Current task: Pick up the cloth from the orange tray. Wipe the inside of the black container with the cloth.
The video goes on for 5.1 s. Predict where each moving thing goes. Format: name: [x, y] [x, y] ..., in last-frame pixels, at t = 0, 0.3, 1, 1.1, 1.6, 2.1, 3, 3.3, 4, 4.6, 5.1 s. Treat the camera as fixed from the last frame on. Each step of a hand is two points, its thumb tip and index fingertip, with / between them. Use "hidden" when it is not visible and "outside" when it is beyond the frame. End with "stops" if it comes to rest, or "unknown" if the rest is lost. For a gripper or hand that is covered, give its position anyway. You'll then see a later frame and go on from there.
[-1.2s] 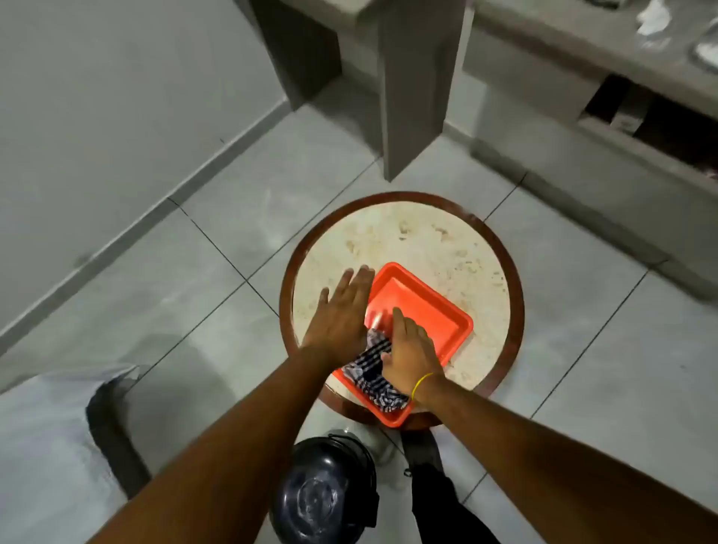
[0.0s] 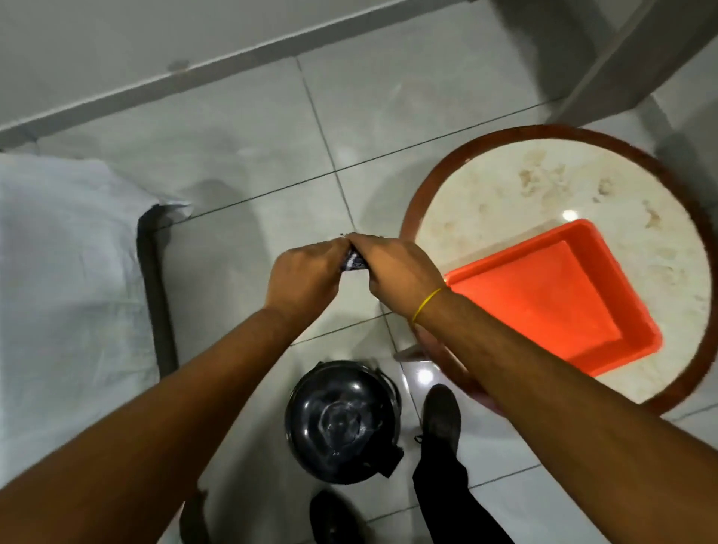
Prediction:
black and white checkered cloth: [355, 259] [311, 342] [324, 404] [322, 404] [302, 427] [331, 450] [310, 411] [338, 403] [340, 433] [338, 431] [325, 425]
left hand: [328, 263]/[340, 248] [300, 369]/[296, 345] [285, 414]/[296, 415] [285, 412]/[301, 410] [272, 403]/[305, 408] [289, 397]/[307, 413] [289, 399]/[304, 406] [288, 395]/[296, 409] [285, 399]/[298, 425] [285, 399]/[299, 426] [286, 398]/[302, 422]
right hand: [378, 266]/[349, 241] [327, 357]/[307, 334] [317, 396]/[332, 366] [318, 394]/[331, 366] [301, 439]/[288, 410] [343, 470]/[315, 472] [300, 414]/[304, 380] [329, 390]/[355, 369] [325, 425]/[373, 455] [334, 481]/[317, 442] [307, 466]/[299, 425]

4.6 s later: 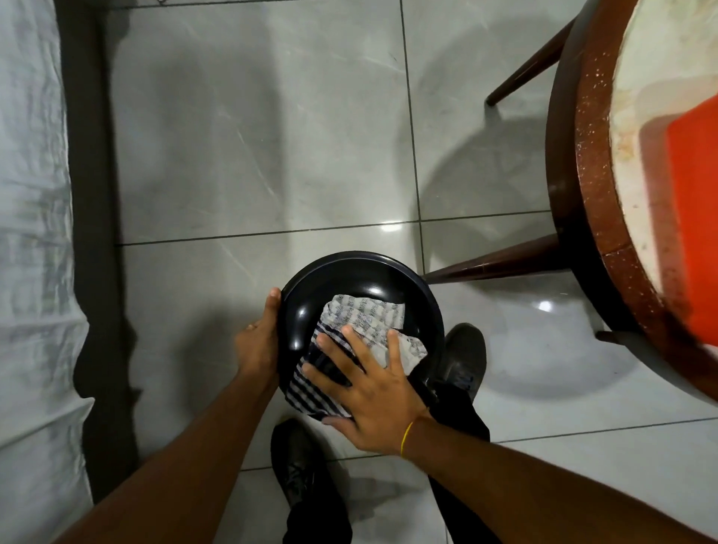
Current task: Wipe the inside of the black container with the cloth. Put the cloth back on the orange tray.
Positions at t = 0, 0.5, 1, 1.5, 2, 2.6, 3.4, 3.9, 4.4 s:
black and white checkered cloth: [351, 351] [331, 338] [421, 391] [365, 349] [391, 356] [391, 371] [411, 366] [399, 382] [537, 356]
left hand: [275, 288]/[287, 334] [277, 287]/[293, 328] [281, 286]/[287, 331] [282, 285]/[288, 331] [291, 291]/[300, 341] [298, 295]/[299, 341] [289, 301]/[297, 355] [411, 339]/[436, 306] [516, 334]/[517, 320]
right hand: [329, 418]/[313, 360] [292, 391]/[290, 332] [432, 435]/[395, 403] [340, 408]/[328, 350] [329, 339]/[381, 315] [410, 423]/[362, 399] [370, 307]/[424, 328] [410, 385]/[451, 354] [572, 346]/[530, 339]

